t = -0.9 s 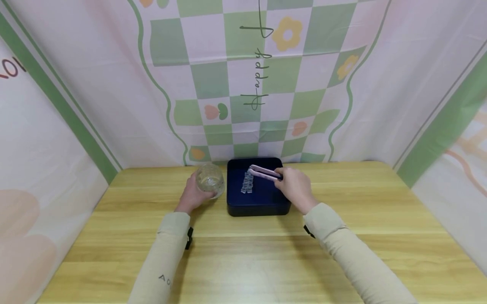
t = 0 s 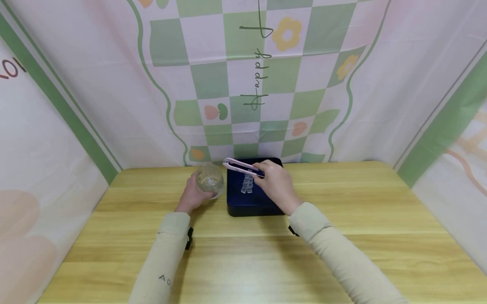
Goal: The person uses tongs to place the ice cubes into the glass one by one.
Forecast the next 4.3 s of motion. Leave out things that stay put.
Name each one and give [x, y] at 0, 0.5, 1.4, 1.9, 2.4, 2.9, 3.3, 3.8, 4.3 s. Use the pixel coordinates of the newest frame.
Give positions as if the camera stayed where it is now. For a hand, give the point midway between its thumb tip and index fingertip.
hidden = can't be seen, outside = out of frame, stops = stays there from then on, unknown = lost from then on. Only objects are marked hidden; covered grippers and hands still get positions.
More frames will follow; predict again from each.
pink tongs: [243, 168] [232, 177] [232, 178] [232, 178] [245, 169] [256, 172] [260, 184] [257, 188] [256, 190]
clear ice cube: [227, 163] [216, 173] [216, 175] hidden hidden hidden hidden hidden hidden
right hand: [263, 171] [252, 180] [251, 183] [251, 182] [264, 172] [275, 175] [280, 186] [276, 189] [275, 190]

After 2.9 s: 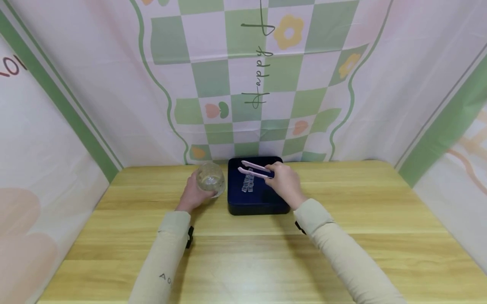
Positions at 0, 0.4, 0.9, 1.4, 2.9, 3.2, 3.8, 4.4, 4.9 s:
pink tongs: [256, 171] [261, 183] [258, 187] [257, 189] [260, 175] [257, 170] [240, 169] [229, 176] [229, 177]
clear ice cube: [244, 189] [244, 189] [244, 189] [244, 189] [245, 172] [242, 167] [224, 165] [214, 173] hidden
right hand: [276, 174] [281, 185] [277, 188] [276, 190] [279, 178] [276, 174] [258, 173] [248, 179] [249, 180]

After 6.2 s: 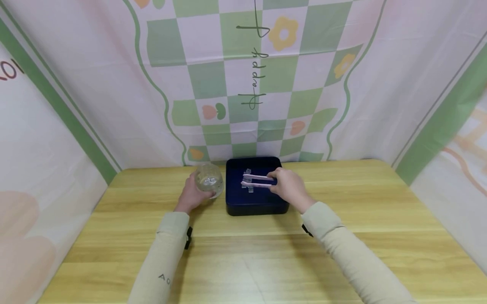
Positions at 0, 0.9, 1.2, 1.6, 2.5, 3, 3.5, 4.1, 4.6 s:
pink tongs: [259, 181] [264, 188] [263, 189] [262, 189] [262, 182] [257, 173] [244, 171] [232, 177] [231, 178]
clear ice cube: [250, 190] [251, 189] [250, 189] [249, 188] [249, 181] [241, 170] [228, 167] [216, 174] [214, 176]
right hand: [279, 182] [286, 188] [283, 189] [283, 189] [283, 183] [276, 176] [263, 174] [251, 179] [250, 181]

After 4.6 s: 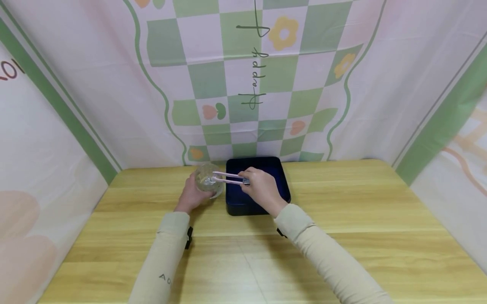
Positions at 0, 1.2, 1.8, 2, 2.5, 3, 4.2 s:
pink tongs: [231, 178] [232, 176] [251, 176] [258, 180] [261, 184] stops
right hand: [250, 181] [251, 179] [271, 178] [277, 183] [281, 186] [281, 187] [278, 189]

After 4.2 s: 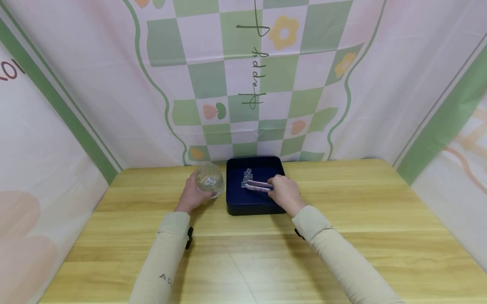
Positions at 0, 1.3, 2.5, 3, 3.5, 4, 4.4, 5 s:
pink tongs: [259, 186] [252, 171] [228, 179] [230, 177] [244, 172] [252, 182] stops
clear ice cube: [248, 184] [237, 166] [212, 176] hidden hidden hidden hidden hidden
right hand: [279, 189] [271, 175] [247, 182] [250, 180] [263, 176] [270, 185] [273, 186] [274, 188]

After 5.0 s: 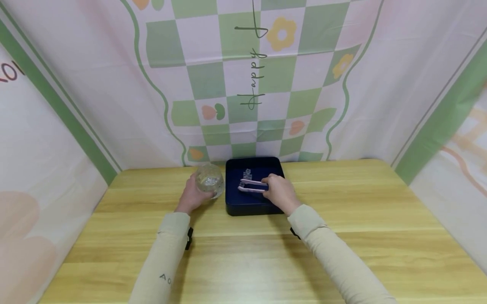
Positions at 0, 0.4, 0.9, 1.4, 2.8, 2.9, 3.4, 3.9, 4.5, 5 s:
pink tongs: [253, 186] [254, 187] [254, 187] [255, 182] [230, 177] [230, 178] [229, 179] [234, 172] [253, 174] [258, 180]
clear ice cube: [242, 185] [242, 185] [241, 185] [243, 180] [216, 173] [214, 174] [213, 175] hidden hidden hidden
right hand: [273, 188] [273, 188] [272, 188] [274, 184] [250, 181] [249, 181] [248, 182] [253, 177] [272, 178] [277, 183]

